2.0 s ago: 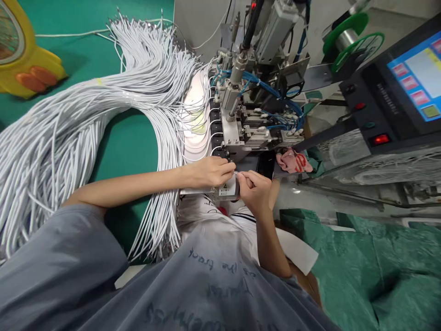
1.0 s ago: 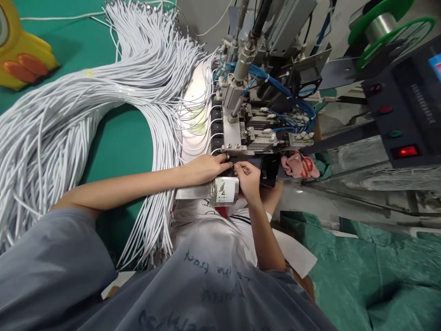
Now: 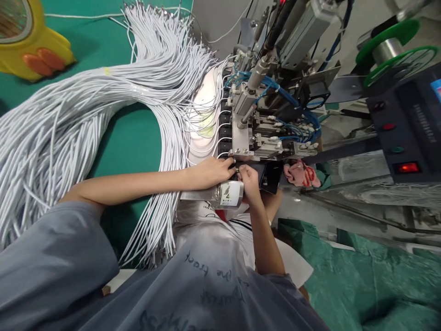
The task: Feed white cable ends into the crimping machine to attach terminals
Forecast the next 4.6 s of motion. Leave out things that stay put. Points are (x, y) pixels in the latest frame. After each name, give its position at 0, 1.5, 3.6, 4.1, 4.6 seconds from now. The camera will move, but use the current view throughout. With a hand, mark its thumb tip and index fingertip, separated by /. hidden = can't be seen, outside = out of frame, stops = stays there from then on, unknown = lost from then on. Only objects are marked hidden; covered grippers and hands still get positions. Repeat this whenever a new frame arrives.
white cable: (236, 169) (215, 158) hidden hidden hidden
white cable: hidden (196, 213) (237, 170) stops
left hand: (224, 170)/(229, 169) (240, 206)/(227, 203) (237, 172)/(236, 175) (238, 173)/(234, 176) (236, 169)/(232, 172)
right hand: (239, 165)/(240, 174) (192, 208)/(192, 213) unknown

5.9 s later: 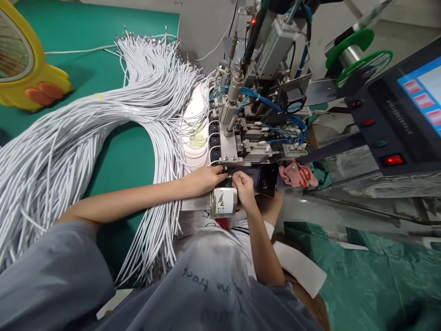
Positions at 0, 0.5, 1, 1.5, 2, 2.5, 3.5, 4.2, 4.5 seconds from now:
white cable: (229, 174) (229, 176) (225, 176) (214, 162) hidden hidden hidden hidden hidden
white cable: hidden hidden hidden (181, 212) (232, 194) (232, 184) (230, 185) (229, 185) (227, 181)
left hand: (218, 179)/(224, 177) (218, 179)/(226, 176) (209, 177)/(207, 181) (204, 164)/(207, 164) (230, 199)/(238, 195) (221, 183)/(234, 186) (226, 185)/(230, 191) (227, 183)/(230, 189) (217, 182)/(221, 183)
right hand: (233, 174)/(234, 181) (234, 172)/(232, 179) (232, 169)/(233, 179) (187, 214)/(184, 219) (232, 195)/(232, 197) (238, 182)/(240, 179) (233, 183)/(231, 189) (234, 182)/(230, 189) (232, 181)/(233, 194)

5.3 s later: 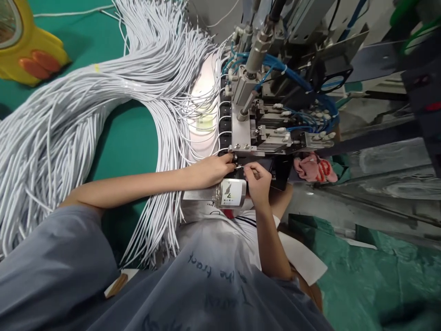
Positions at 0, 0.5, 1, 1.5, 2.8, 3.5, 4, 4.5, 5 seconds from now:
white cable: (240, 166) (240, 166) (240, 167) (234, 166) (217, 152) hidden hidden hidden hidden
white cable: hidden hidden hidden hidden (206, 231) (249, 205) (246, 200) (244, 196) (245, 195)
left hand: (225, 169)/(231, 169) (223, 168)/(236, 164) (225, 168)/(235, 165) (217, 166)/(214, 171) (243, 218)/(248, 215) (246, 204)/(248, 206) (243, 203)/(246, 209) (238, 199)/(241, 205) (239, 198)/(240, 205)
right hand: (246, 166)/(244, 169) (243, 166)/(241, 168) (244, 163)/(242, 165) (244, 160)/(245, 169) (211, 207)/(204, 199) (264, 212)/(256, 203) (248, 201)/(244, 200) (248, 197)/(243, 202) (248, 193)/(244, 199)

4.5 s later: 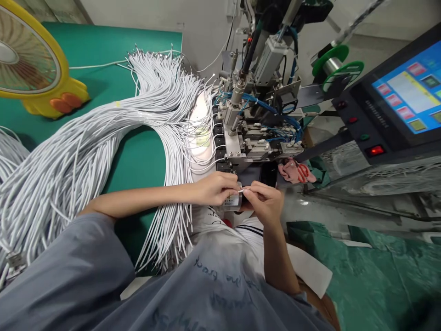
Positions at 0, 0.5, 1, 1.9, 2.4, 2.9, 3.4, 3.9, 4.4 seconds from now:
white cable: (241, 190) (242, 189) (242, 189) (240, 184) (234, 173) (234, 173) (232, 173) (221, 160) hidden
left hand: (237, 192)/(239, 199) (238, 192)/(238, 198) (238, 189)/(239, 196) (240, 187)/(240, 189) (230, 176)/(227, 177) (224, 175)/(232, 172) (222, 175)/(224, 175) (211, 165)/(214, 164) (232, 182)/(228, 184)
right hand: (244, 191)/(241, 195) (244, 187)/(241, 193) (245, 185)/(243, 194) (244, 180)/(241, 189) (239, 172)/(237, 175) (238, 171)/(237, 175) (236, 169)/(237, 177) (223, 194)/(219, 199) (213, 207)/(212, 211)

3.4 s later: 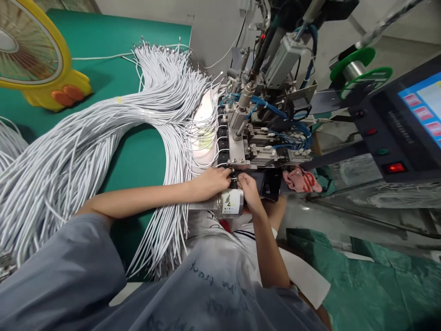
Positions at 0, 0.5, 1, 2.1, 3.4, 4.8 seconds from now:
white cable: (234, 178) (223, 164) hidden hidden hidden hidden
white cable: hidden hidden (209, 210) (239, 193) (236, 177) (227, 171)
left hand: (223, 180)/(225, 180) (212, 169)/(216, 168) (233, 189)/(229, 191) (234, 192)/(237, 196) (226, 178)/(227, 180) (214, 172)/(215, 176)
right hand: (238, 175)/(239, 182) (223, 202)/(219, 206) (211, 214)/(210, 218) (240, 194)/(239, 201) (241, 177)/(239, 181) (252, 178)/(249, 185)

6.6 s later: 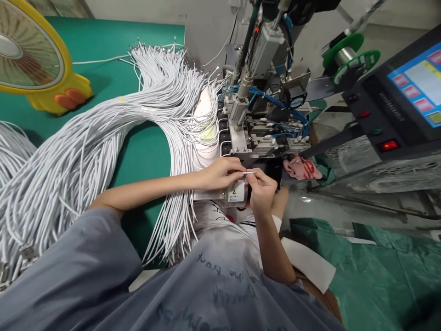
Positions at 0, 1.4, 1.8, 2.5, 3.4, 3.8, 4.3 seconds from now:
white cable: (247, 172) (242, 166) (241, 168) (242, 167) (241, 168) (238, 169) (227, 155)
left hand: (243, 173)/(247, 177) (234, 169)/(233, 172) (230, 169)/(237, 168) (232, 170)/(237, 167) (233, 170)/(237, 167) (229, 170)/(228, 171) (218, 160)/(221, 162)
right hand: (248, 173)/(247, 177) (247, 168)/(243, 168) (243, 167)/(242, 170) (245, 163)/(243, 166) (242, 165)/(242, 169) (240, 163)/(242, 172) (231, 185)/(228, 188)

